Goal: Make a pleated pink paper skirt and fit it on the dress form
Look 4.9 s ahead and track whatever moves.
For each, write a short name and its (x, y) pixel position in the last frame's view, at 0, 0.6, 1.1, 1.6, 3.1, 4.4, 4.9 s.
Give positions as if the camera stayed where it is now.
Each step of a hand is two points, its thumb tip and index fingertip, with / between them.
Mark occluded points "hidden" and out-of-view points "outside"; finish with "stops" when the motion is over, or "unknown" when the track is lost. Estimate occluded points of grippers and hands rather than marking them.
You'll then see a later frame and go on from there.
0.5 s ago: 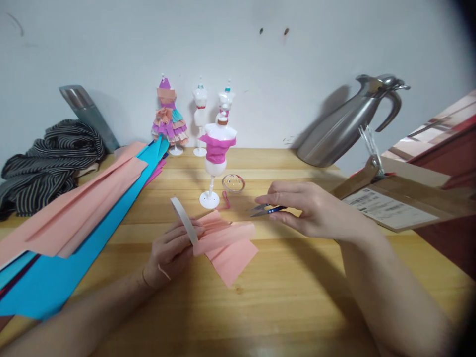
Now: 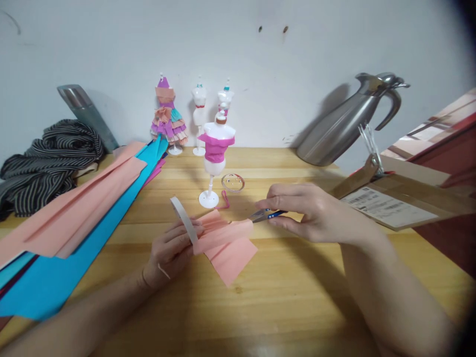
blue thread snips: (266, 215) (262, 217) (259, 220) (257, 221) (254, 231) (250, 238) (249, 236)
left hand: (197, 246)/(206, 231) (200, 251)/(210, 234) (200, 253)/(211, 234) (201, 253)/(211, 235) stops
right hand: (269, 218)/(252, 213) (263, 221)/(245, 213) (262, 226)/(247, 218) (265, 227)/(251, 223) (261, 235)/(243, 227) (257, 238)/(239, 232) (260, 239)/(239, 229)

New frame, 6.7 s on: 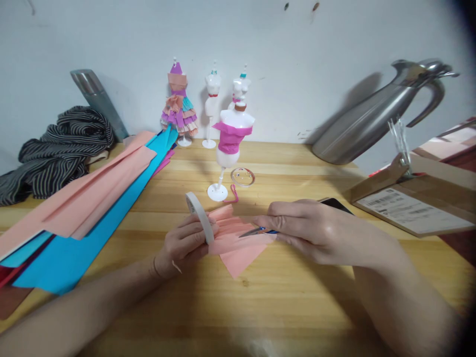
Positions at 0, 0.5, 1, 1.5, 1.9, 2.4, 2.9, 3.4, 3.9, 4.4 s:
blue thread snips: (258, 231) (257, 231) (257, 233) (260, 233) (248, 236) (248, 234) (247, 235) stops
right hand: (276, 229)/(248, 224) (276, 230)/(248, 224) (274, 230)/(247, 225) (276, 231)/(248, 227) (265, 230)/(241, 227) (269, 227)/(240, 225) (267, 229)/(241, 227) (269, 229)/(241, 228) stops

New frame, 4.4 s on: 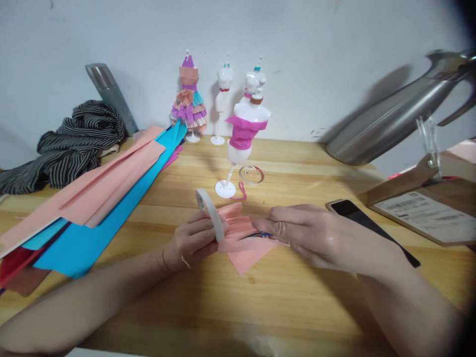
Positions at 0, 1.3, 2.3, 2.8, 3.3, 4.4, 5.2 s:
blue thread snips: (259, 235) (249, 237) (249, 236) (248, 236) (240, 238) (240, 236) (240, 240)
right hand: (283, 227)/(253, 227) (264, 233)/(240, 227) (264, 232)/(239, 228) (264, 233)/(243, 226) (255, 234)/(239, 226) (255, 231)/(240, 226) (248, 239)/(236, 231)

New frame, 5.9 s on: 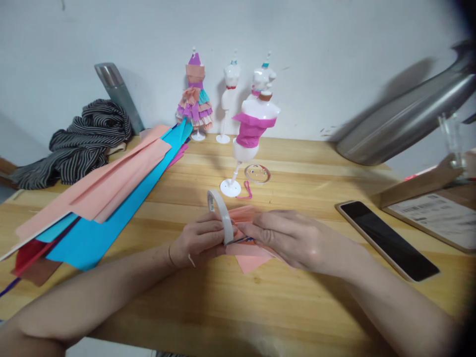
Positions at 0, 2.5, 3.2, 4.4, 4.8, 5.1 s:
blue thread snips: (245, 239) (267, 195) (289, 208) hidden (297, 210) (297, 210)
white tape roll: (220, 216) (261, 166) (264, 231) (288, 201) (290, 191) (289, 188)
pleated pink paper skirt: (242, 220) hidden (247, 298) (271, 241) (267, 223) (267, 220)
left hand: (232, 248)/(246, 231) (232, 223)/(227, 232) (264, 251)/(227, 235) (252, 212)/(248, 212) (248, 201)/(236, 200) (245, 191)/(237, 194)
right hand: (258, 239)/(243, 233) (260, 214)/(251, 220) (291, 205)/(281, 204) (321, 212)/(304, 218) (320, 202)/(307, 209) (319, 199)/(306, 206)

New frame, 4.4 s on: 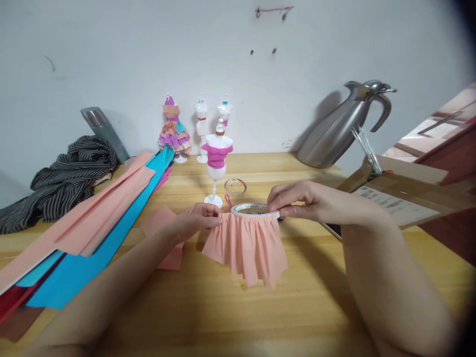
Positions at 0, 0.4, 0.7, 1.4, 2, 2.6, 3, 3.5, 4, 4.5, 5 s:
white tape roll: (253, 209) (254, 201) (253, 199) (258, 163) (245, 158) (245, 155) (243, 152) stops
pleated pink paper skirt: (245, 246) (240, 231) (240, 228) (225, 192) (213, 185) (214, 181) (214, 180) (215, 180) (221, 179) (219, 179) (216, 179)
left hand: (228, 223)/(226, 223) (222, 214)/(215, 215) (219, 206)/(215, 209) (206, 181)/(201, 186) (196, 167)/(191, 173) (200, 165)/(194, 169) (200, 163)/(196, 167) (200, 167)/(199, 170) (199, 176)/(203, 175) (200, 173)/(202, 175) (201, 164)/(197, 168)
right hand: (274, 215)/(268, 221) (274, 207)/(270, 214) (273, 205)/(268, 211) (275, 172)/(261, 174) (260, 163)/(248, 167) (262, 159)/(250, 163) (257, 157)/(247, 160) (257, 157)/(247, 159) (256, 157)/(245, 159) stops

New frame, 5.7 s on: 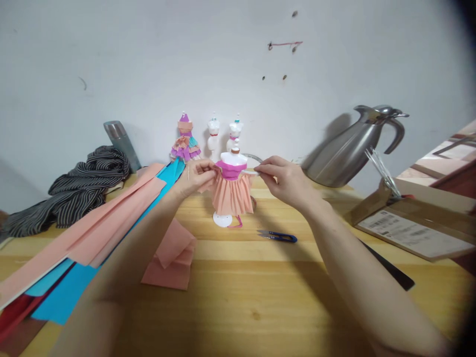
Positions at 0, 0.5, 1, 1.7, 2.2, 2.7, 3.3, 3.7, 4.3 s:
white tape roll: (250, 164) (246, 163) (243, 159) (240, 153) (235, 156) stops
pleated pink paper skirt: (232, 194) (231, 195) (229, 195) (225, 197) (227, 198) (227, 198) (227, 199) (227, 199) (230, 204)
left hand: (217, 174)/(219, 175) (219, 176)/(220, 179) (218, 175)/(221, 177) (222, 177)/(224, 180) (226, 176)/(230, 177) (225, 177)/(228, 179) (228, 175)/(220, 173) (227, 177)/(231, 180) (242, 187)/(238, 178)
right hand: (262, 171)/(251, 172) (258, 170)/(248, 171) (254, 167)/(245, 168) (250, 168)/(243, 173) (246, 172)/(243, 178) stops

